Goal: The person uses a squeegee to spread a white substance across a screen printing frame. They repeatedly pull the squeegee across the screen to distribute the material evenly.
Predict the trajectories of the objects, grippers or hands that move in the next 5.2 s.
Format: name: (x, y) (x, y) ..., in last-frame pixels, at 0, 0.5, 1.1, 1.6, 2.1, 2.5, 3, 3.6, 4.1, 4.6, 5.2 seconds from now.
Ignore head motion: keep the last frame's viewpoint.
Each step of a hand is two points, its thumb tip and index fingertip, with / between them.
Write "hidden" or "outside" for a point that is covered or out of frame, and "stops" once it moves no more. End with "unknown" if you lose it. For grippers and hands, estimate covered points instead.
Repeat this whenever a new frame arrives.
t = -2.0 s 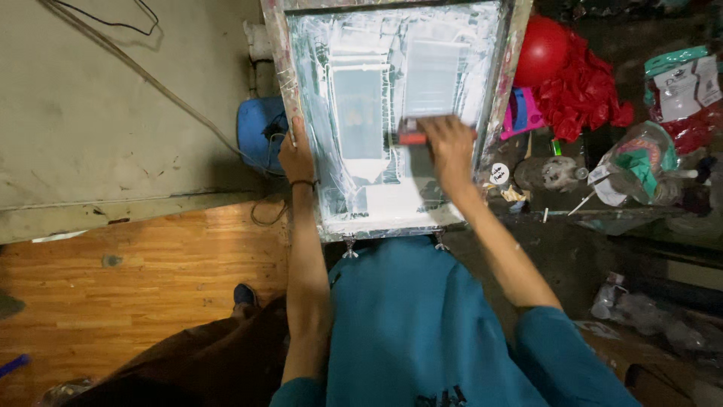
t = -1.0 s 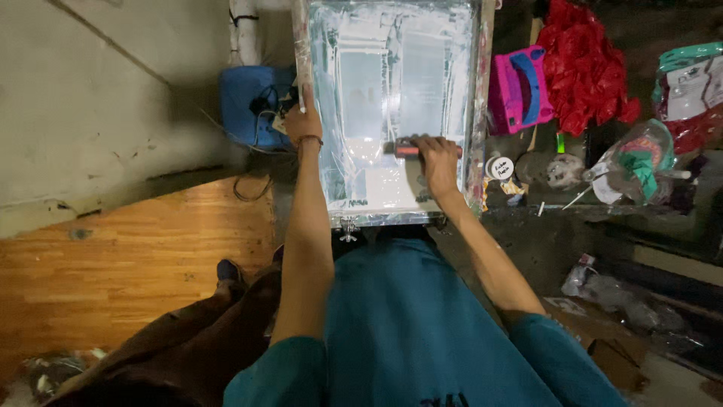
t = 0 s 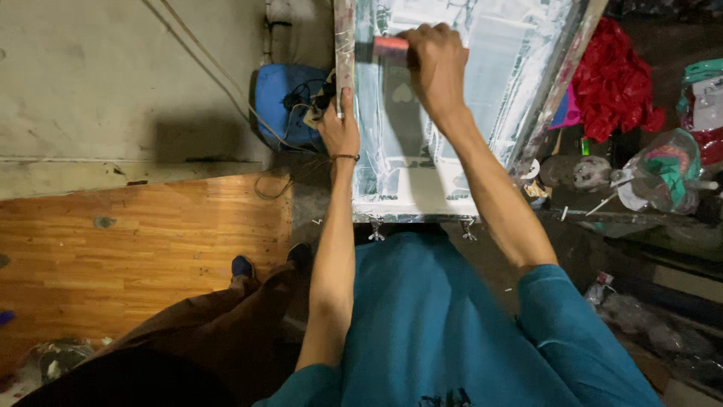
red-handled squeegee: (416, 47) (409, 49) (412, 161) (483, 193) (477, 141) (533, 37) (468, 175) (464, 181) (471, 177) stops
screen printing frame: (452, 93) (440, 103) (432, 105) (429, 105) (430, 95) (436, 94) (413, 87) (409, 85) (421, 95) (428, 83) (431, 82)
left hand: (346, 94)/(350, 98) (347, 84)/(353, 106) (345, 81)/(347, 97) (333, 95)/(338, 107) (336, 92)/(335, 99) (329, 97)/(342, 109) (325, 113)/(314, 94) (314, 85)/(314, 93) (335, 90)/(338, 111) (338, 88)/(339, 99) (339, 87)/(338, 100)
right hand: (416, 56)/(397, 40) (405, 50)/(394, 43) (408, 167)/(402, 153) (471, 197)/(477, 178) (473, 138)/(464, 137) (525, 38)/(519, 16) (459, 173)/(453, 161) (459, 174)/(456, 165) (464, 173)/(463, 161) stops

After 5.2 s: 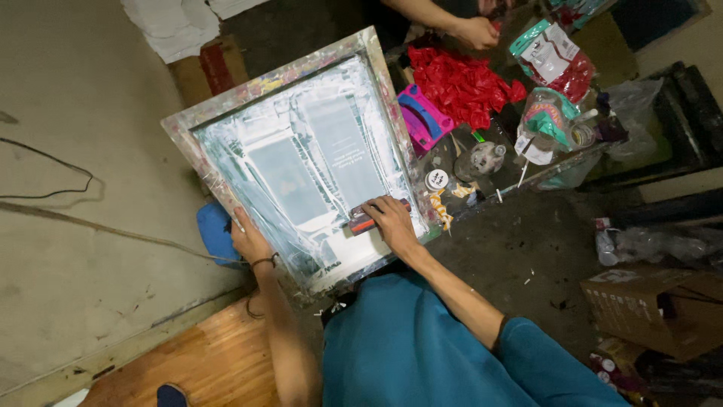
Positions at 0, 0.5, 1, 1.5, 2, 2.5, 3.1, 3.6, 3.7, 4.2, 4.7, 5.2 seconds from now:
red-handled squeegee: (377, 217) (381, 229) (383, 225) (390, 223) (395, 227) (386, 205) (339, 145) (336, 228) (326, 232) (275, 158) (292, 160) (350, 243)
screen printing frame: (310, 165) (311, 169) (313, 171) (310, 167) (310, 167) (314, 170) (323, 178) (319, 170) (321, 169) (319, 161) (323, 178) (317, 175)
left hand: (235, 207)/(247, 214) (236, 208)/(248, 212) (234, 209)/(245, 212) (232, 212)/(245, 215) (232, 225)/(247, 225) (237, 218)/(253, 226) (251, 205)/(256, 213) (244, 202)/(257, 213) (243, 204)/(254, 211) (241, 212)/(247, 211) (252, 204)/(266, 218) (242, 202)/(256, 210)
right hand: (371, 215)/(362, 208) (381, 239)/(367, 218) (381, 232)/(370, 217) (386, 230)/(377, 216) (387, 235)/(382, 220) (380, 213)/(373, 196) (337, 150)/(331, 149) (339, 234)/(328, 227) (326, 237)/(317, 234) (273, 158)/(257, 154) (292, 168)/(289, 168) (350, 249)/(338, 238)

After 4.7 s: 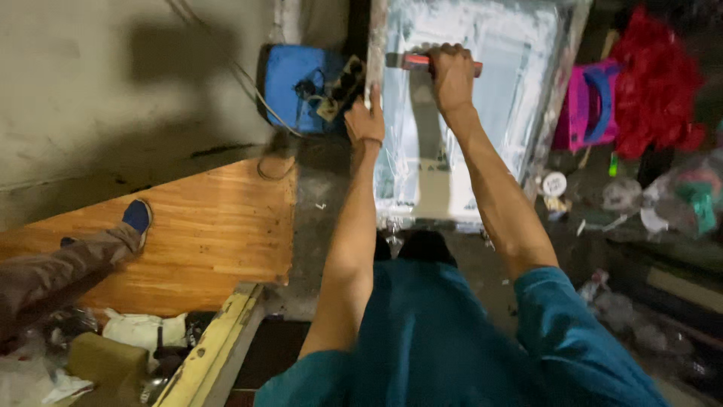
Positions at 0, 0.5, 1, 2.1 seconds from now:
red-handled squeegee: (441, 63) (453, 200) (509, 218) (444, 216)
screen printing frame: (465, 111) (472, 107) (476, 110) (471, 128)
left hand: (374, 91)/(370, 111) (378, 88)/(376, 102) (373, 94)/(366, 94) (376, 99)/(378, 101)
right hand: (434, 74)/(430, 71) (447, 206)/(445, 188) (498, 227)/(505, 208) (448, 213)/(442, 208)

